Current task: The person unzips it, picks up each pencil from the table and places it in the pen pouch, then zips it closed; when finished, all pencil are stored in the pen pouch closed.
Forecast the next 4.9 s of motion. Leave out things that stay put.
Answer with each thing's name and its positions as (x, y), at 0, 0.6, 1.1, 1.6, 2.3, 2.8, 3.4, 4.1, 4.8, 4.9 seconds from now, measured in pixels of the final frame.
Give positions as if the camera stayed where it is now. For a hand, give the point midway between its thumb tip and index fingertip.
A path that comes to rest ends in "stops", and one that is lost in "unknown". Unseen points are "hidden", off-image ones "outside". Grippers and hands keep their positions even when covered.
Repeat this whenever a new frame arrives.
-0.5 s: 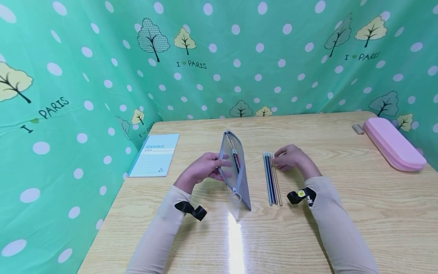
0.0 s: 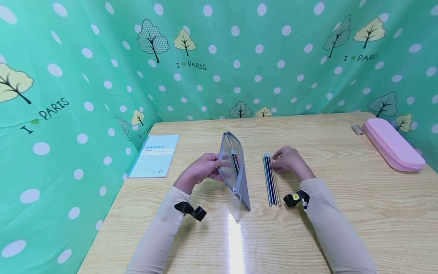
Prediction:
yellow pencil: (276, 180) (278, 181) (278, 173) (272, 166) (265, 163) (257, 162) (247, 161) (240, 157) (236, 155) (235, 155)
right hand: (271, 164) (271, 163) (273, 152) (270, 143) (262, 139) (254, 139) (245, 138) (240, 135) (237, 132) (236, 133)

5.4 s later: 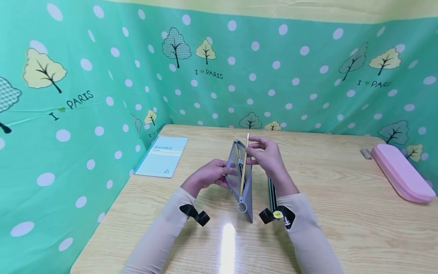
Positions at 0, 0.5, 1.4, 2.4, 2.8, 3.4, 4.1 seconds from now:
right hand: (246, 145) (243, 145) (254, 149) (276, 158) (275, 160) (274, 168) (272, 173)

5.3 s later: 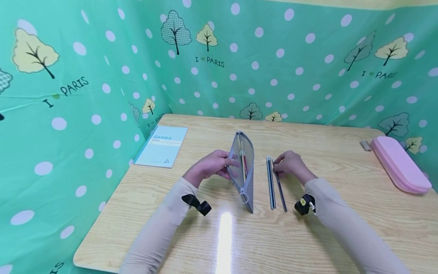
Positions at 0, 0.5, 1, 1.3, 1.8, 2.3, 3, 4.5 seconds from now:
blue pencil: (279, 186) (279, 183) (277, 178) (279, 176) (277, 174) (272, 173) (261, 169) (246, 157)
right hand: (273, 168) (275, 164) (274, 158) (275, 155) (274, 153) (270, 149) (260, 143) (250, 135)

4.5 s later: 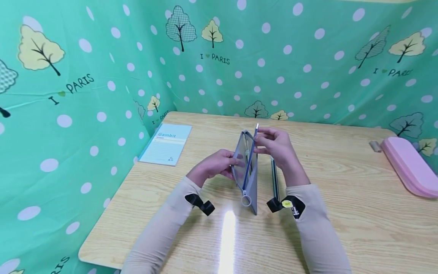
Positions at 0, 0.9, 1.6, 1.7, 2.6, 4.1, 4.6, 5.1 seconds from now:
right hand: (255, 134) (252, 138) (276, 137) (276, 139) (281, 159) (274, 166) (275, 165) (280, 160)

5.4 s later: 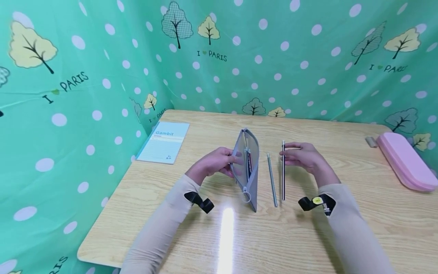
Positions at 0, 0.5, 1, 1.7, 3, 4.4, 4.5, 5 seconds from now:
dark striped pencil: (283, 170) (283, 167) (279, 165) (271, 163) (253, 158) (252, 156) (252, 156) (249, 168)
right hand: (282, 150) (283, 141) (280, 138) (272, 135) (256, 132) (254, 131) (254, 131) (256, 134)

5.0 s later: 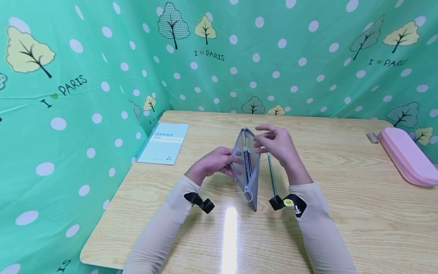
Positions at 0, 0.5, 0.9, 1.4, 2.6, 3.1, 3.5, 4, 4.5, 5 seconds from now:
light blue pencil: (273, 179) (273, 179) (273, 179) (273, 179) (273, 179) (276, 180) (278, 175) (282, 169) (283, 166) (277, 164)
right hand: (254, 133) (265, 132) (270, 136) (274, 147) (267, 159) (269, 163) (274, 156) (281, 146) (282, 141) (277, 138)

